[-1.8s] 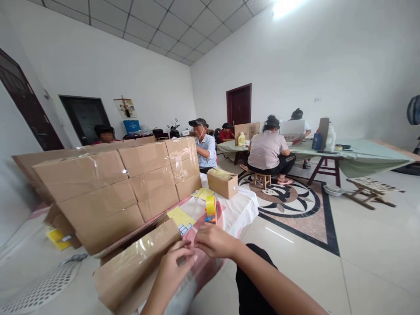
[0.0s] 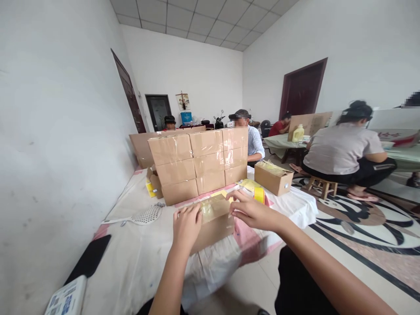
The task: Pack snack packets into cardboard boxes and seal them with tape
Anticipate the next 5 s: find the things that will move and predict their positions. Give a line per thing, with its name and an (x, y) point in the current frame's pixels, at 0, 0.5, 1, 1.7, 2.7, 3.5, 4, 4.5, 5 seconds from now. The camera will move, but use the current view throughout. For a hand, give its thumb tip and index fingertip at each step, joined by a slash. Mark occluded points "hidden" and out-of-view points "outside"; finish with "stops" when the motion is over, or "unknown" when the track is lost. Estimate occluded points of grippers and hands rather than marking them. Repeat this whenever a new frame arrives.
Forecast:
strip of clear tape: (223, 201) (211, 201) (211, 203) hidden hidden hidden hidden hidden hidden
left hand: (199, 213)/(203, 206) (207, 223)/(206, 210) stops
right hand: (233, 213)/(232, 218) (209, 201)/(208, 203) (213, 202)/(214, 204) (211, 203)/(206, 190) (218, 222)/(212, 212) (232, 220)/(224, 214) (229, 221)/(222, 213) (229, 223)/(221, 212) (229, 223)/(221, 208)

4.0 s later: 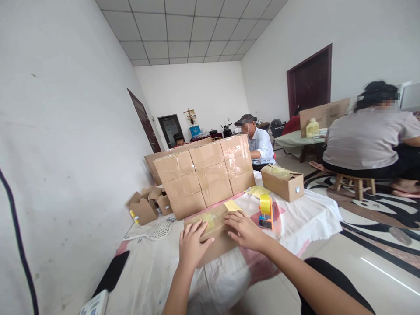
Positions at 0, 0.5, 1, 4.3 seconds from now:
brown cardboard box: (213, 234) (213, 235) (213, 235) (284, 185)
brown cardboard box: (144, 207) (144, 207) (144, 207) (119, 219)
left hand: (209, 238)/(207, 222) (209, 238)/(207, 222) (208, 238)/(207, 222) (206, 231)/(206, 247)
right hand: (229, 234)/(222, 225) (228, 235)/(220, 225) (229, 235)/(221, 220) (175, 201)/(171, 202)

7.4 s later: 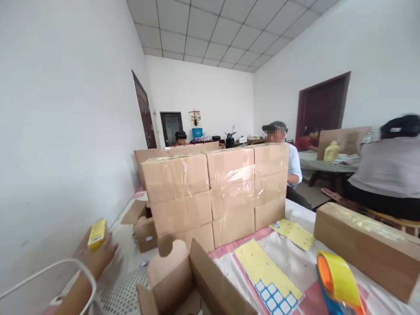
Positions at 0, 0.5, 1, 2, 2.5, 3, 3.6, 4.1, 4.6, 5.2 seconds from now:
orange and blue tape dispenser with yellow roll: (339, 284) (339, 284) (339, 284) (339, 284) (339, 284) (339, 284) (339, 284) (339, 284) (347, 311) outside

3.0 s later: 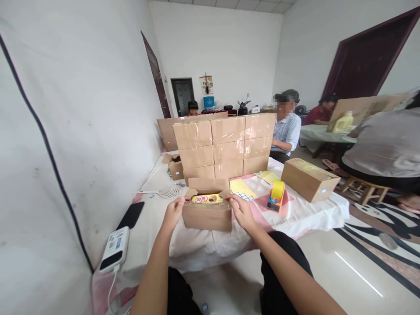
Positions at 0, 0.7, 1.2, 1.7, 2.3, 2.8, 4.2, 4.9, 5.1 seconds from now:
orange and blue tape dispenser with yellow roll: (276, 196) (276, 196) (276, 196) (273, 198) (260, 203) (267, 205) hidden (278, 196) (279, 194)
brown cardboard box: (208, 208) (211, 211) (212, 208) (214, 207) (218, 210) stops
strip of clear tape: hidden hidden hidden hidden hidden hidden (270, 222) (254, 222) (254, 217)
left hand: (183, 198)/(187, 204) (200, 203)/(207, 199) (216, 209)/(211, 197) (220, 206)/(215, 197) (245, 204)/(243, 201) (273, 213)/(268, 215) (279, 231)/(278, 238) (259, 210)/(248, 200) (256, 215)/(247, 202)
right hand: (231, 202)/(226, 204) (226, 194)/(222, 195) (287, 188)/(288, 184) (274, 191)/(274, 193) (268, 197)/(264, 192) (281, 199)/(268, 200) unknown

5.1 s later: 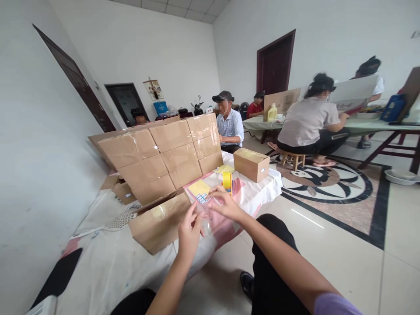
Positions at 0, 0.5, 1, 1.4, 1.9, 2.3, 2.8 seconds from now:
brown cardboard box: (159, 222) (166, 219) (164, 220) (163, 221) (165, 222) (225, 182) (283, 174)
strip of clear tape: (204, 214) (199, 188) (178, 199) hidden hidden hidden hidden
left hand: (204, 212)/(198, 202) (162, 206)/(159, 197) (175, 220)/(166, 205) (170, 220)/(176, 206) (177, 221)/(180, 206) (186, 215)/(184, 203) (191, 207)/(195, 202)
right hand: (208, 201)/(208, 200) (203, 192)/(205, 200) (173, 203)/(175, 202) (181, 192)/(181, 186) (190, 233)/(191, 195) (243, 206)/(251, 174) (290, 184)/(304, 170)

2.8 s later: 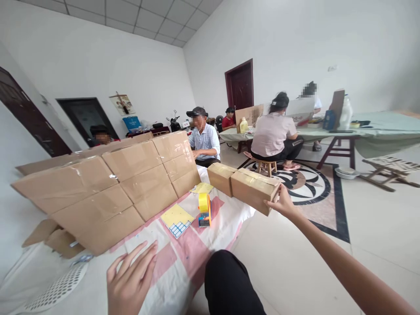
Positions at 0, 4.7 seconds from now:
brown cardboard box: (256, 190) (222, 174)
small brown cardboard box: (62, 242) (108, 246)
left hand: (153, 256)/(158, 249) (107, 246)/(105, 244)
right hand: (264, 199)/(275, 183) (154, 259)/(153, 232)

